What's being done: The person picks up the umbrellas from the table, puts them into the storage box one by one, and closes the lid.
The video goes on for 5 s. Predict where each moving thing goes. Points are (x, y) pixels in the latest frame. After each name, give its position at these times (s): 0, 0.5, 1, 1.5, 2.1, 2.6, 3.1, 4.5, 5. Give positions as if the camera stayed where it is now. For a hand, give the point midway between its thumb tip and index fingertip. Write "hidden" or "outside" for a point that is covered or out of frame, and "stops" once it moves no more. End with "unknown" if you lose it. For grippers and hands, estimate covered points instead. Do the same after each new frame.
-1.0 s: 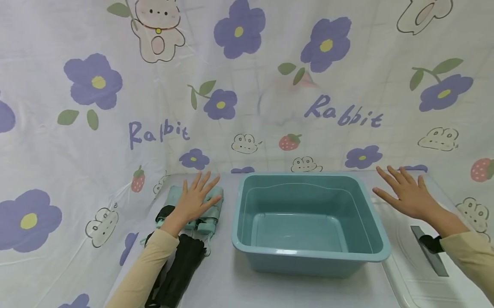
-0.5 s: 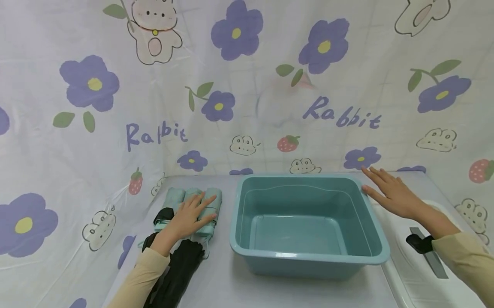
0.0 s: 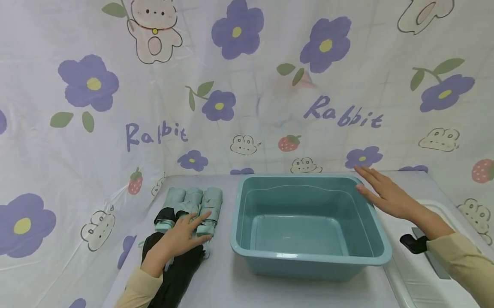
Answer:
black folded umbrella: (179, 277) (179, 277) (179, 277) (180, 274) (186, 265) (194, 250) (201, 238) (215, 204) (229, 203)
left hand: (217, 218) (211, 237) (208, 248) (206, 247) (208, 235) (213, 220) (218, 209) (228, 177) (238, 174)
right hand: (350, 176) (340, 177) (335, 176) stops

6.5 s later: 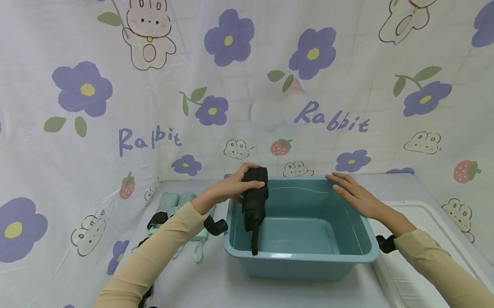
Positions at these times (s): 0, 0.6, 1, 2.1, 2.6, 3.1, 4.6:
black folded umbrella: (255, 198) (272, 201) (283, 207) (303, 219) (312, 225) (326, 231) (329, 236)
left hand: (264, 173) (280, 177) (289, 182) (308, 192) (315, 199) (326, 208) (326, 214)

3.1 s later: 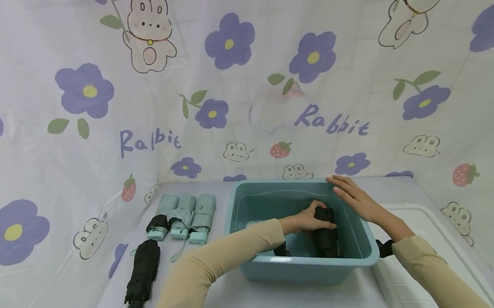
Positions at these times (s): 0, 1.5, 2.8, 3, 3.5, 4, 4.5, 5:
left hand: (326, 211) (326, 217) (330, 204) (324, 198) (297, 191) (284, 190) (269, 186) (260, 187)

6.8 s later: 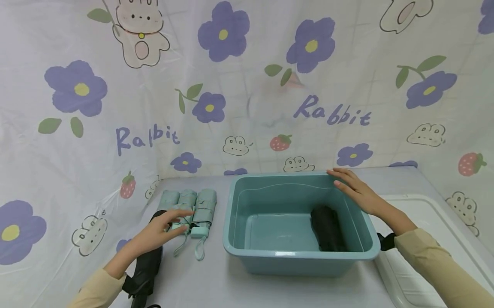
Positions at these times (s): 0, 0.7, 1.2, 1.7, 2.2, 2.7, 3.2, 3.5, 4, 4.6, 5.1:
black folded umbrella: (147, 269) (147, 269) (147, 269) (147, 269) (146, 270) (147, 269) (152, 263) (154, 259) (164, 251) (176, 241) (184, 233)
left hand: (199, 214) (192, 224) (182, 229) (175, 237) (173, 241) (174, 241) (175, 233) (178, 228) (185, 220) (195, 211) (202, 202)

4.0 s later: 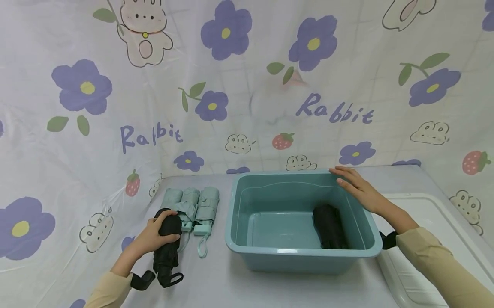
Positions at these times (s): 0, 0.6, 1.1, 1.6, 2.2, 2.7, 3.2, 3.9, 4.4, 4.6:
black folded umbrella: (168, 246) (178, 237) (187, 228) (195, 220) (205, 207) (214, 201) (223, 200) (243, 204) (257, 207) (262, 209)
left hand: (188, 217) (197, 208) (205, 200) (211, 191) (219, 179) (227, 173) (236, 172) (255, 176) (268, 179) (272, 181)

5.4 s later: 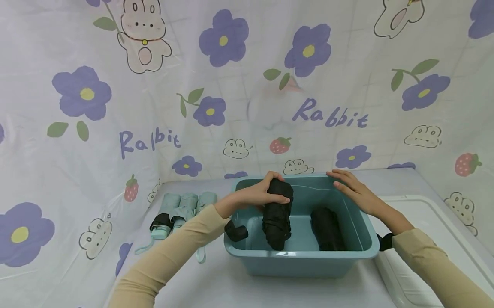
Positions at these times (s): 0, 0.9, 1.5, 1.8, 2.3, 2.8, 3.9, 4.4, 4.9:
black folded umbrella: (278, 214) (293, 218) (301, 221) (306, 222) (304, 227) (308, 230) stops
left hand: (285, 187) (298, 192) (306, 195) (310, 199) (308, 204) (312, 209) (313, 210) (314, 212) (311, 208)

